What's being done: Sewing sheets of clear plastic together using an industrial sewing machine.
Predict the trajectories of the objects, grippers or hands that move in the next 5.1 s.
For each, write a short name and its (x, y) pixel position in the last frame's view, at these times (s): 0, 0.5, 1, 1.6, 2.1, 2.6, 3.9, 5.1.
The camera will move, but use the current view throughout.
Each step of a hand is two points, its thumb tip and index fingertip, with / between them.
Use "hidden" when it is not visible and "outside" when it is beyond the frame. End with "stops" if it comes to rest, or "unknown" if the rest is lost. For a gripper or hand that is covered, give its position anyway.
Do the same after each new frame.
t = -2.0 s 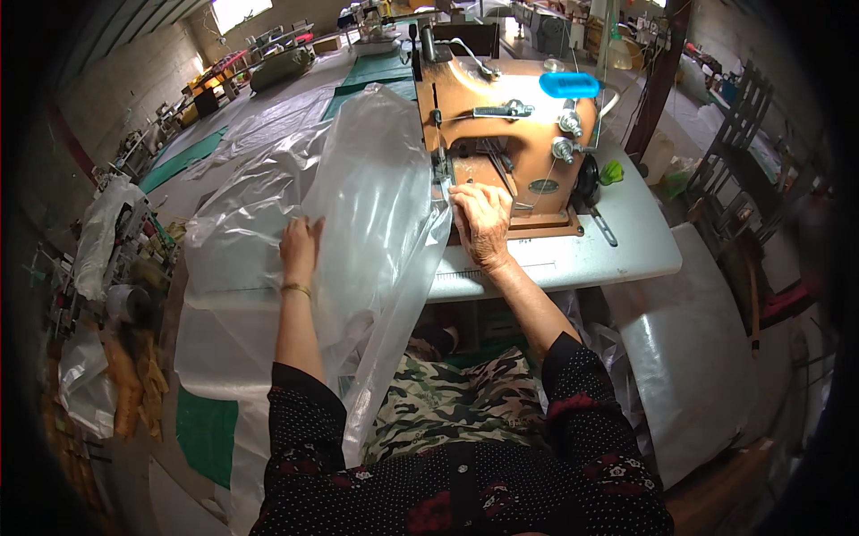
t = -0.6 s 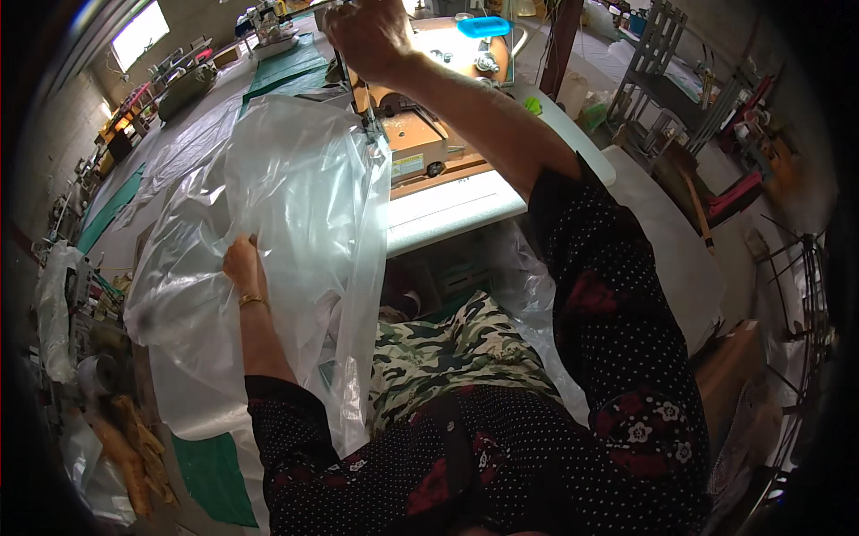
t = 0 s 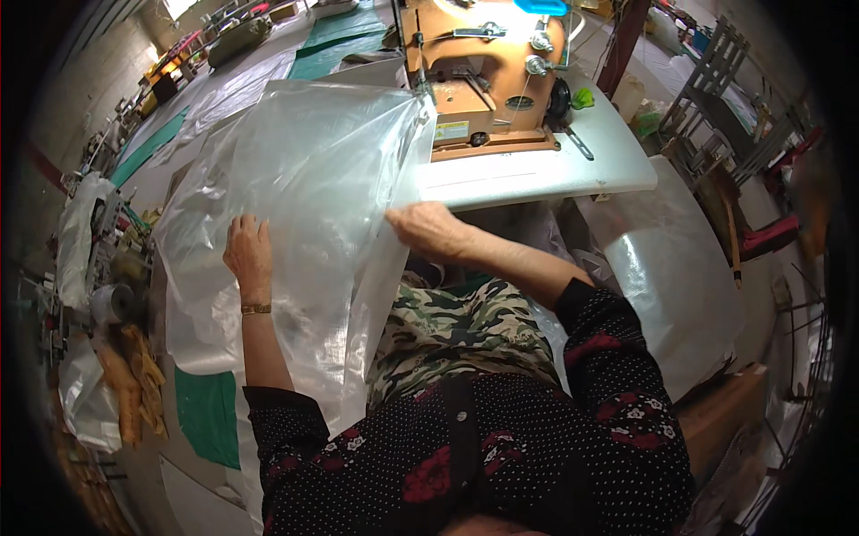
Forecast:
large clear plastic sheet: (295, 228) (292, 248) (319, 235) (320, 224) (334, 221) (260, 236) (293, 224) (308, 253)
left hand: (263, 216)/(253, 215) (374, 271)/(369, 266) (393, 260)/(361, 255) (393, 269)/(373, 265) (314, 239)/(304, 238) (192, 267)/(174, 257) (261, 97)/(258, 88) (412, 273)/(414, 273)
right hand: (405, 228)/(406, 222) (406, 320)/(406, 316) (468, 330)/(480, 325) (469, 330)/(481, 325) (491, 321)/(500, 318) (421, 313)/(422, 310) (409, 110)/(409, 106) (433, 291)/(443, 293)

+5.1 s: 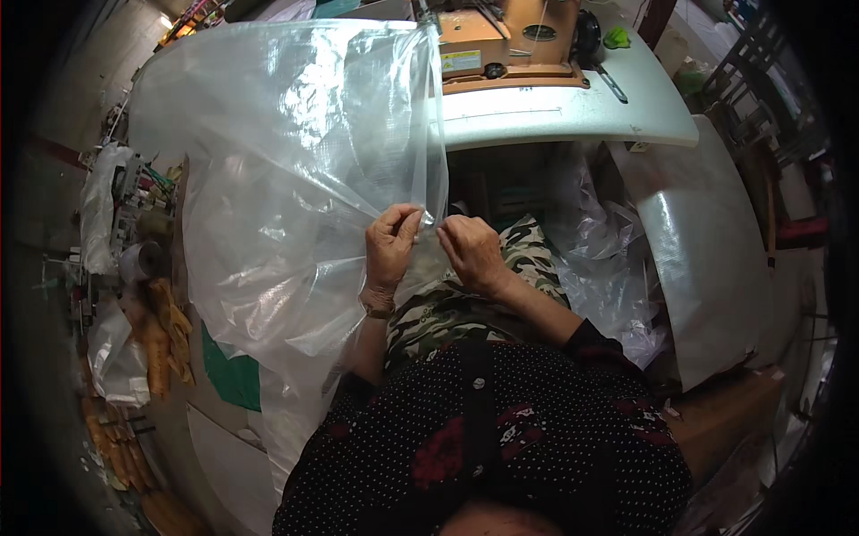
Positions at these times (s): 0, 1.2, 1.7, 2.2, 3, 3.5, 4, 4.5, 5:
large clear plastic sheet: (306, 194) (299, 185) (304, 174) (284, 140) (283, 188) (284, 203) (285, 209) stops
left hand: (417, 214)/(421, 214) (397, 215)/(405, 219) (393, 215)/(399, 222) (316, 180)/(316, 172) (376, 220)/(375, 211) (370, 228)/(365, 195) (387, 214)/(372, 186) (379, 203)/(372, 190) (362, 201)/(358, 188)
right hand: (439, 233)/(450, 236) (405, 265)/(415, 264) (398, 267)/(412, 267) (288, 143)/(294, 123) (413, 114)/(405, 103) (403, 131)/(407, 125) (403, 128)/(402, 120) (408, 160)/(393, 151) (419, 75)/(415, 67)

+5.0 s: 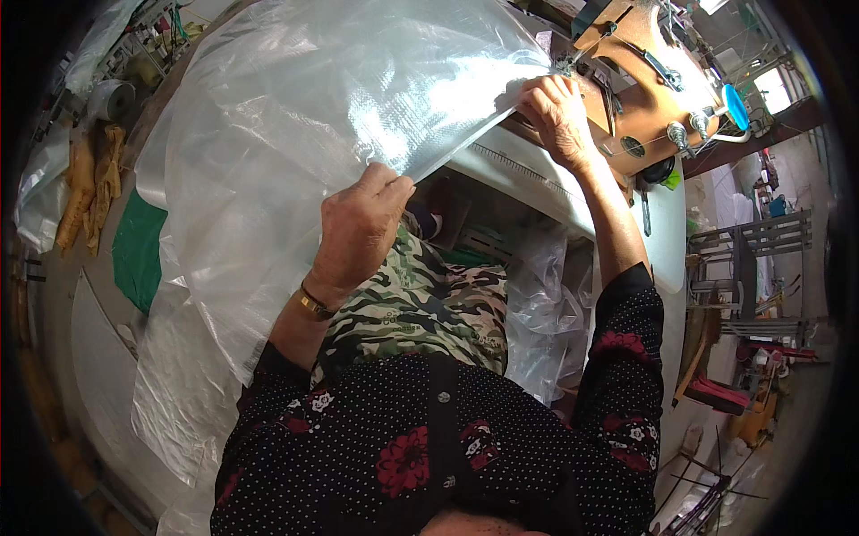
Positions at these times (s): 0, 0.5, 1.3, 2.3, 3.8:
large clear plastic sheet: (309, 147) (313, 145) (348, 143) (367, 108) (364, 118)
left hand: (408, 192)/(414, 178) (389, 189)/(413, 156) (455, 235)/(465, 219) (437, 226)/(467, 183) (456, 249)/(474, 225)
right hand: (521, 106)/(524, 98) (525, 92)/(530, 91) (535, 95)/(556, 78) (552, 89)/(545, 77) (533, 106)/(547, 91)

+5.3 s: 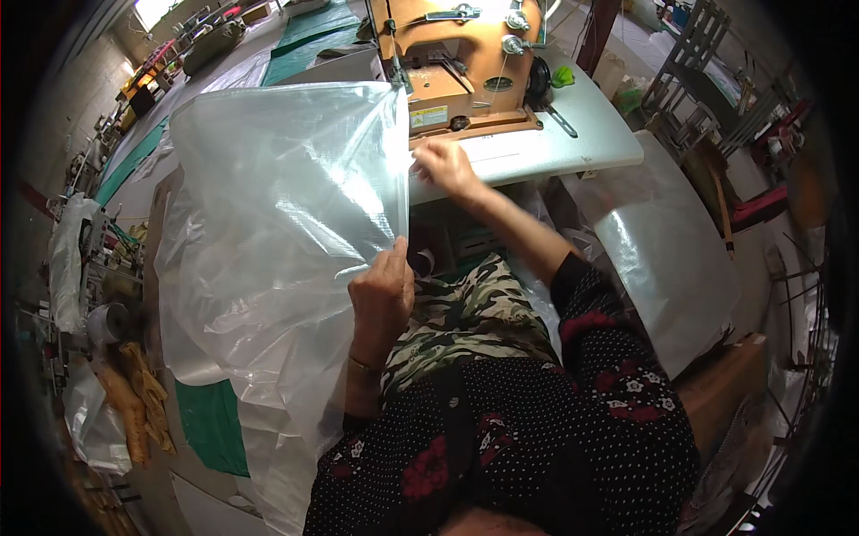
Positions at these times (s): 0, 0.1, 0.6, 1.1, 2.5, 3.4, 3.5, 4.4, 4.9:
large clear plastic sheet: (285, 234) (284, 234) (290, 233) (294, 217) (290, 247) (295, 270) (297, 273) (300, 262) (309, 256)
left hand: (408, 267)/(404, 236) (407, 263)/(408, 235) (417, 266)/(415, 241) (423, 252)/(425, 233) (311, 261)/(292, 246) (375, 299)/(377, 302) (387, 302)/(391, 302) (369, 307)/(376, 304) (351, 309)/(351, 312)
right hand: (412, 151)/(410, 159) (393, 176)/(387, 172) (400, 178)/(395, 193) (397, 138)/(395, 156) (361, 287)/(371, 288) (414, 375)/(423, 365) (408, 377)/(420, 365) (396, 370)/(393, 360) (400, 295)/(396, 273)

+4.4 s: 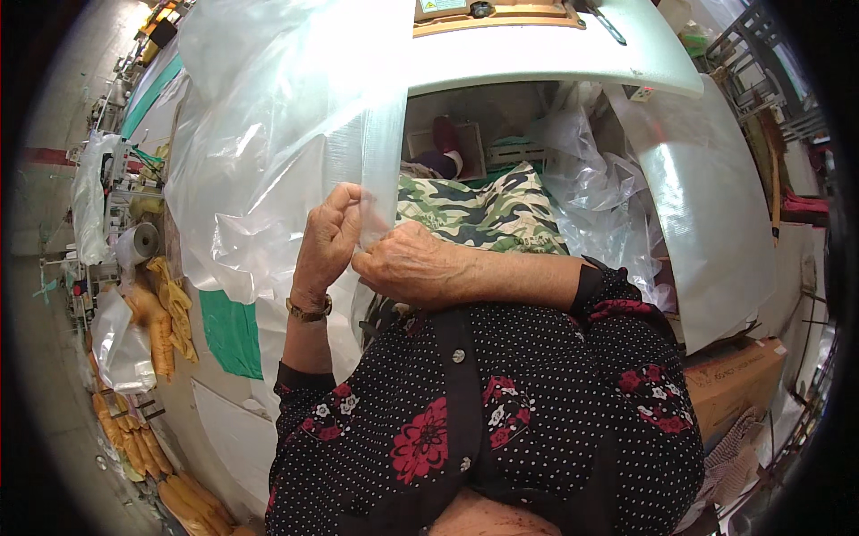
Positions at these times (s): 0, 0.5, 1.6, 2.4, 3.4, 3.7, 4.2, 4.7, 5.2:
large clear plastic sheet: (285, 154) (292, 146) (284, 200) (289, 225) (278, 201) (264, 151) (273, 138) (286, 116) (295, 99)
left hand: (358, 203)/(368, 199) (339, 204)/(339, 207) (401, 202)/(399, 201) (400, 195)/(392, 188) (386, 198)/(387, 173) (373, 195)/(375, 175) (370, 196)/(372, 175) (425, 197)/(430, 177) (419, 147)/(429, 130)
right hand: (385, 276)/(382, 264) (392, 190)/(389, 164) (409, 117)/(409, 109) (408, 165)/(399, 156) (394, 154)/(402, 138) (389, 143)/(399, 111) (398, 83)/(408, 50) (403, 26)/(425, 27) (406, 15)/(412, 36)

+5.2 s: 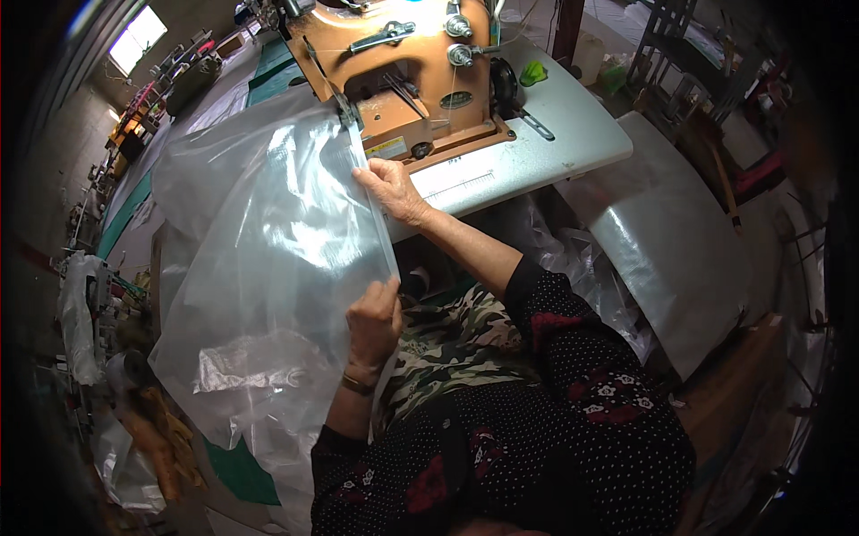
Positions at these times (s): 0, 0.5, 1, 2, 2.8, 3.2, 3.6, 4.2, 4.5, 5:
large clear plastic sheet: (275, 268) (269, 249) (272, 294) (267, 293) (263, 294) (268, 306) (271, 309) (271, 299) (271, 297) (245, 289)
left hand: (393, 298)/(398, 281) (371, 209)/(373, 199) (367, 293)/(363, 288) (350, 278)/(350, 275) (324, 279)/(324, 278) (359, 297)/(359, 295) (365, 299)/(368, 293) (358, 302)/(364, 295) (344, 300)/(345, 294) (351, 298)/(343, 303)
right hand: (356, 170)/(365, 188) (357, 162)/(362, 180) (379, 243)/(386, 243) (392, 340)/(383, 332) (366, 324)/(354, 309) (389, 364)/(387, 358) (378, 366)/(379, 360) (376, 366)/(383, 362) (373, 356)/(370, 341) (303, 276)/(301, 243)

